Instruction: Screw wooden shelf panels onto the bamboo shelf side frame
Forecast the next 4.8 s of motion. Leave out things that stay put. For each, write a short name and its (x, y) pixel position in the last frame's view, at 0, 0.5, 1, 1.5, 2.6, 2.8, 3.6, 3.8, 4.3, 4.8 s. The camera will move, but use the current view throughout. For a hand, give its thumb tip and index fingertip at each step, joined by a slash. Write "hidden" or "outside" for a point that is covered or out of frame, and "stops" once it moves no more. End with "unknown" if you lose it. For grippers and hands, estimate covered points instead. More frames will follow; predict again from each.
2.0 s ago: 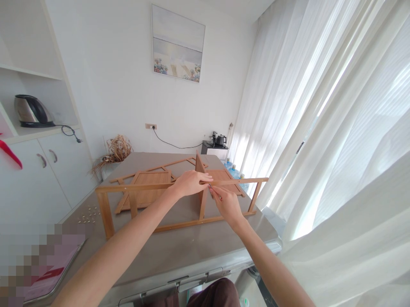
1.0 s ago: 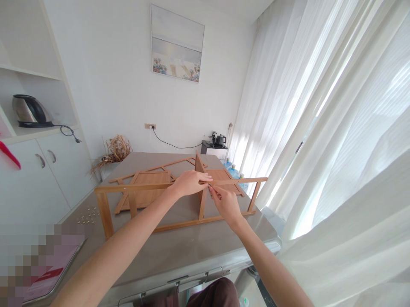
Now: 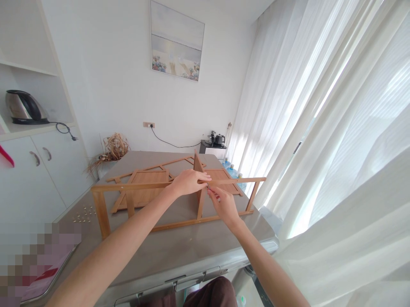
right hand: (211, 191)/(207, 193) (211, 190)/(207, 191) (211, 190)/(208, 193) (213, 189)/(209, 193) (214, 191)/(211, 186) (211, 183)/(207, 179) (217, 186)/(217, 192) stops

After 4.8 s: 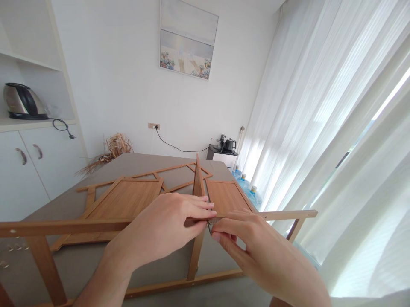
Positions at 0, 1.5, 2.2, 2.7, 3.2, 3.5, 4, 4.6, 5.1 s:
right hand: (221, 231)/(223, 250) (223, 237)/(219, 249) (224, 236)/(216, 248) (222, 234)/(214, 243) (220, 234)/(216, 245) (224, 235)/(222, 247) (222, 234)/(224, 251) (224, 234)/(227, 253) (222, 233)/(217, 245)

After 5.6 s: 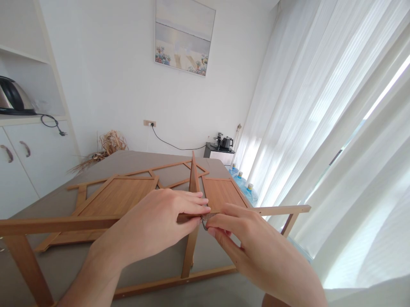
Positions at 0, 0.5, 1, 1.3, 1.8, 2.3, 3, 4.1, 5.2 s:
right hand: (217, 227)/(210, 240) (215, 229)/(214, 245) (215, 228)/(212, 239) (216, 228)/(213, 238) (217, 228)/(219, 242) (216, 228)/(209, 234) (215, 233)/(216, 246) (217, 226)/(209, 239) (215, 227)/(208, 236)

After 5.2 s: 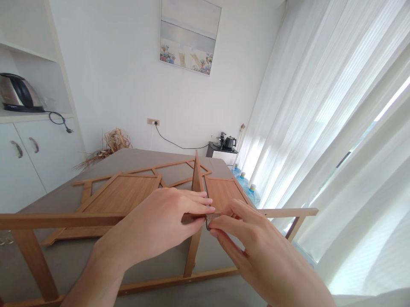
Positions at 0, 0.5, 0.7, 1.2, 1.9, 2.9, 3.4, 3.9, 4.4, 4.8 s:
left hand: (206, 219)/(221, 213) (203, 218)/(221, 213) (203, 218)/(220, 214) (205, 216)/(214, 211) (202, 217)/(213, 215) (205, 218)/(216, 213) (205, 219)/(214, 214) (204, 219)/(213, 216) (205, 218)/(218, 214) (205, 219)/(216, 212)
right hand: (220, 229)/(213, 238) (221, 229)/(214, 242) (222, 233)/(217, 245) (221, 235)/(212, 245) (220, 231)/(209, 239) (220, 229)/(210, 237) (223, 226)/(214, 235) (223, 231)/(211, 237) (224, 232)/(212, 240) (223, 233)/(215, 244)

